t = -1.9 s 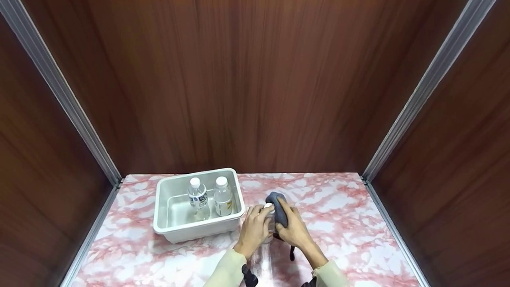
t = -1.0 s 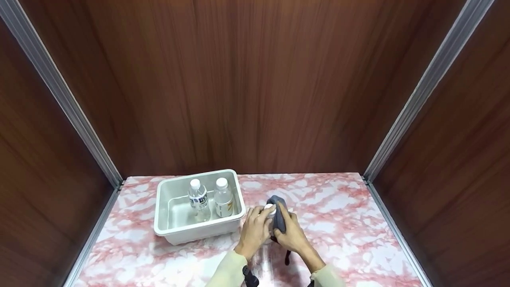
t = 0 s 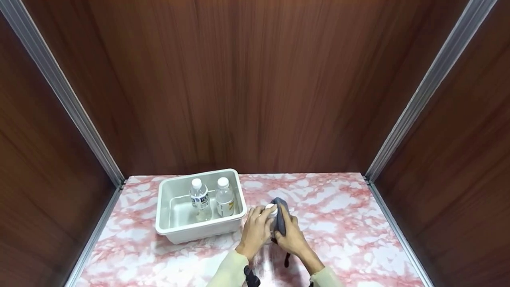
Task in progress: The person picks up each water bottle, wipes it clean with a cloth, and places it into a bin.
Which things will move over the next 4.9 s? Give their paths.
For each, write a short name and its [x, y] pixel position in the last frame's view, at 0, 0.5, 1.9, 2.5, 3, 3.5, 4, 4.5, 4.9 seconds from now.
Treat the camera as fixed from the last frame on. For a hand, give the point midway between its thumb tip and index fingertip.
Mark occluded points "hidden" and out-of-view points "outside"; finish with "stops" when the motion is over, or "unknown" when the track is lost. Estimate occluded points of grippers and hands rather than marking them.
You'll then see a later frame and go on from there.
dark gray cloth: [280, 218] [280, 219] [280, 227] [280, 231] [281, 235] [289, 224] [286, 215] [282, 219] [280, 220]
right hand: [283, 217] [283, 218] [283, 224] [282, 229] [283, 232] [293, 219] [291, 213] [286, 217] [283, 220]

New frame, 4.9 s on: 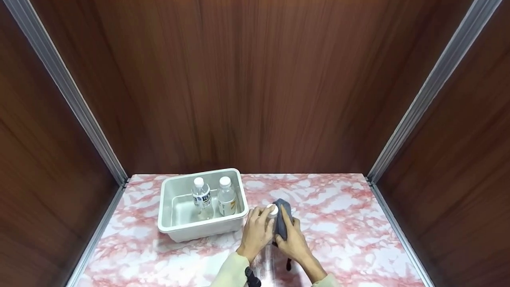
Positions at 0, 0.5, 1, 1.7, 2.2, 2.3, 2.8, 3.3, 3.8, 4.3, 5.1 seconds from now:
dark gray cloth: [281, 220] [282, 223] [282, 228] [281, 234] [280, 238] [280, 238] [280, 241] [284, 239] [291, 222] [283, 219] [278, 219]
right hand: [284, 219] [284, 222] [284, 227] [283, 234] [283, 236] [283, 237] [283, 240] [288, 235] [294, 219] [286, 215] [281, 215]

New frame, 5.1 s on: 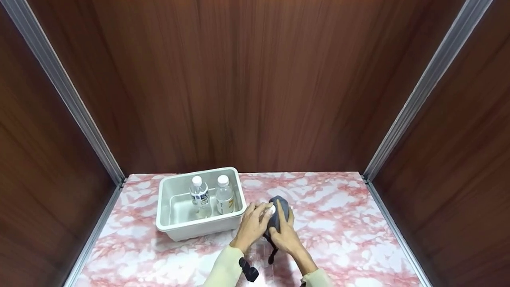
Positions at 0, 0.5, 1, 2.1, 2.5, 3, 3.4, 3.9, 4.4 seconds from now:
dark gray cloth: [277, 217] [275, 217] [275, 217] [275, 218] [276, 219] [276, 221] [276, 228] [276, 235] [278, 238]
right hand: [279, 212] [275, 213] [275, 211] [275, 212] [276, 213] [277, 215] [276, 220] [275, 225] [275, 230]

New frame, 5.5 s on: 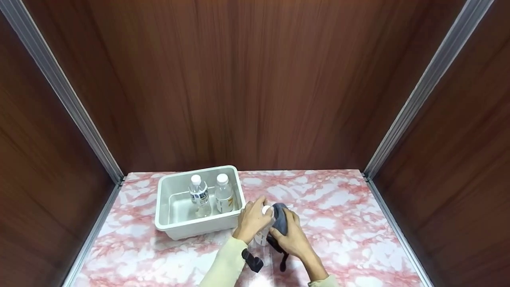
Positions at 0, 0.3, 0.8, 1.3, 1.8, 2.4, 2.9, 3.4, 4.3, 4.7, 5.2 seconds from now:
dark gray cloth: [279, 223] [276, 222] [276, 224] [276, 229] [277, 238] [278, 239] [280, 223] stops
right hand: [281, 215] [277, 214] [273, 215] [275, 220] [275, 230] [278, 229] [283, 215] [276, 216] [276, 220] stops

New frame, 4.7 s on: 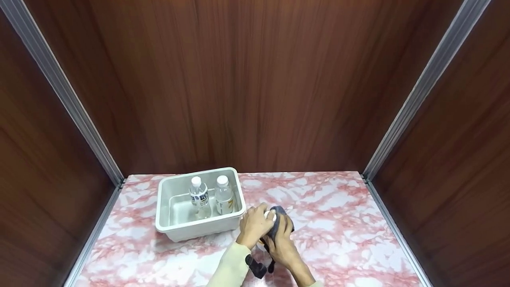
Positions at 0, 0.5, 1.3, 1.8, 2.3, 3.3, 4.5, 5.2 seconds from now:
clear water bottle with white and orange label: [265, 231] [266, 231] [268, 231] [268, 232] [268, 232] [267, 232] [262, 223] [232, 205]
dark gray cloth: [277, 225] [277, 227] [277, 232] [276, 236] [276, 244] [285, 241] [289, 246] [290, 241]
left hand: [275, 210] [274, 210] [274, 210] [274, 210] [274, 211] [277, 214] [266, 202] [232, 181]
right hand: [276, 222] [276, 223] [279, 229] [278, 231] [278, 237] [288, 235] [284, 217] [264, 200]

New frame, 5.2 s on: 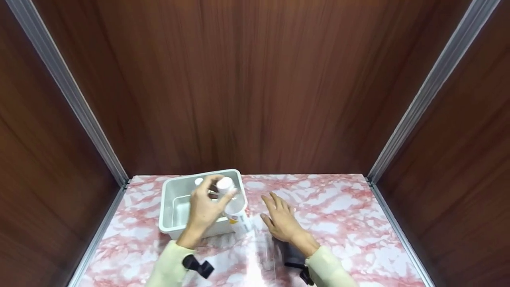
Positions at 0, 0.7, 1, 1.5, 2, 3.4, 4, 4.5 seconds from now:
clear water bottle with white and orange label: [234, 206] [192, 204] [184, 205] [173, 204] [171, 200] [176, 198] [183, 200] [183, 202]
left hand: [235, 182] [189, 180] [177, 181] [168, 179] [166, 175] [176, 173] [186, 176] [186, 179]
right hand: [266, 202] [240, 205] [233, 207] [229, 219] [229, 221] [228, 225] stops

